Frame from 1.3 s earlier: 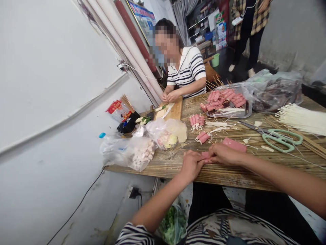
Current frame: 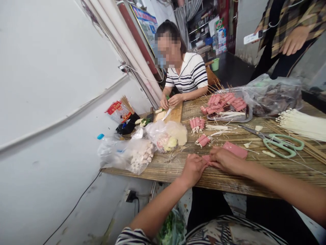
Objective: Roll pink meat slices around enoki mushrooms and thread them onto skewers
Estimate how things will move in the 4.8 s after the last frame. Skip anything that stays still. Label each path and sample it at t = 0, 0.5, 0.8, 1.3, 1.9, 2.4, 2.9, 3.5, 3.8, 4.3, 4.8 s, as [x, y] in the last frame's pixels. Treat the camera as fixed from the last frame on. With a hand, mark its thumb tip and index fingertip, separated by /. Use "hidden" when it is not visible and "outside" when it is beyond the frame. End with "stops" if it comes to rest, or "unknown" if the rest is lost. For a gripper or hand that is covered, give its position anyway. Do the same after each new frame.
pink meat slice rolled around enoki: [206, 160] [207, 157] [206, 158] [207, 157] [208, 153] [209, 155] [209, 155] [208, 155] stops
pair of bamboo skewers with meat rolls: [203, 140] [203, 140] [203, 140] [203, 140] [203, 140] [203, 140] [204, 140] [222, 174] [226, 176] [224, 174] [223, 173]
left hand: [210, 164]/[210, 165] [210, 162]/[210, 161] [209, 163]/[211, 162] [209, 163]/[210, 158] [210, 158]/[210, 157] [209, 158]/[214, 154] [209, 158]/[214, 155] [209, 157]/[213, 155] [208, 156]/[212, 154] [211, 155]/[210, 157] [211, 154]/[208, 157]
right hand: [208, 163]/[214, 167] [205, 161]/[212, 165] [207, 160]/[211, 163] [206, 157]/[212, 163] [208, 156]/[211, 159] [217, 145]/[220, 148] [215, 140]/[216, 144] [245, 184]/[241, 184] [245, 188]/[240, 188] [244, 188]/[241, 189] [241, 186]/[240, 189]

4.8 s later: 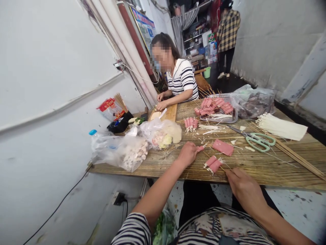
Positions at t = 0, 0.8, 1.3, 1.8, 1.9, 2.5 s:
pair of bamboo skewers with meat rolls: [213, 163] [213, 163] [213, 163] [212, 162] [211, 162] [207, 157]
right hand: [228, 175]/[227, 178] [227, 174]/[225, 179] [228, 174]/[224, 179] [226, 173]/[224, 178] [225, 172]/[222, 177] [222, 167]/[218, 171]

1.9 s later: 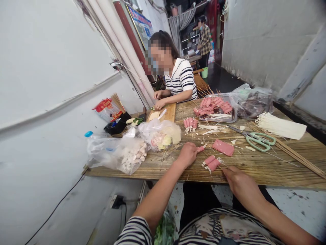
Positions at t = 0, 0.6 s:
right hand: [226, 173]/[223, 178] [223, 168]/[219, 172]

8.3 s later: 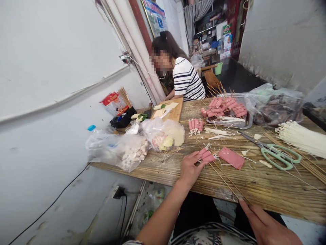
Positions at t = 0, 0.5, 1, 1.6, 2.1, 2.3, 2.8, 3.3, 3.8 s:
pink meat slice rolled around enoki: [202, 152] [202, 152] [203, 151] [203, 151] [202, 151] [202, 150] [201, 152] [202, 153] [192, 145]
pair of bamboo skewers with meat rolls: [208, 157] [208, 157] [208, 156] [207, 156] [207, 156] [207, 156] [207, 157] [208, 158] [198, 146]
left hand: [207, 162]/[205, 154] [208, 162]/[206, 154] [208, 162]/[208, 153] [208, 162]/[207, 153] [208, 161]/[208, 152] [208, 161]/[209, 152] [203, 158]/[200, 150] [192, 154]/[190, 147] [192, 154]/[190, 148]
right hand: [264, 225]/[238, 200] [258, 213]/[235, 195] [255, 205]/[232, 191] [249, 199]/[228, 188] [242, 193]/[225, 182] [239, 188]/[223, 178] [231, 187]/[228, 182] [237, 178]/[236, 181] [225, 154]/[227, 159]

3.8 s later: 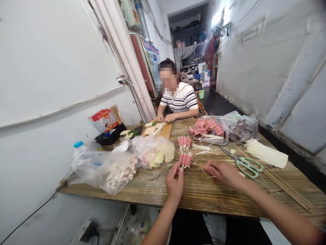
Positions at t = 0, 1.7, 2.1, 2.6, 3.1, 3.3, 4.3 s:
pink meat slice: hidden [211, 167] [196, 173] [197, 184] stops
small bunch of enoki mushrooms: [203, 152] [203, 152] [203, 152] [203, 152] [198, 146] [202, 146] [211, 145]
left hand: [182, 169]/[180, 162] [187, 172]/[188, 166] [181, 169]/[181, 162] [181, 170]/[182, 162] [192, 161]/[195, 156] [201, 151]/[204, 148] [205, 148]/[207, 150]
right hand: [210, 166]/[211, 171] [218, 166]/[216, 170] [199, 179]/[197, 177] [209, 147]/[211, 150] [207, 148]/[206, 148] [205, 149]/[204, 148] [209, 149]/[207, 149]

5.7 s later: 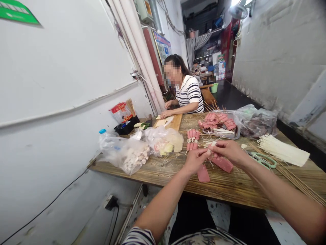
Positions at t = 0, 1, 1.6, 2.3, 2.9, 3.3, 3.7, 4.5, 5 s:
small bunch of enoki mushrooms: [211, 149] [206, 152] [197, 160] [199, 165] [201, 169] hidden hidden hidden hidden
left hand: [210, 152]/[215, 152] [210, 155]/[212, 156] [201, 163]/[204, 158] [201, 172]/[204, 170] [202, 180]/[206, 180] [205, 181]/[206, 179] [205, 174]/[207, 175] [203, 176]/[208, 174] [205, 174]/[205, 176]
right hand: [210, 147]/[211, 153] [210, 155]/[213, 160] [201, 160]/[202, 164] [202, 171]/[205, 174] unknown

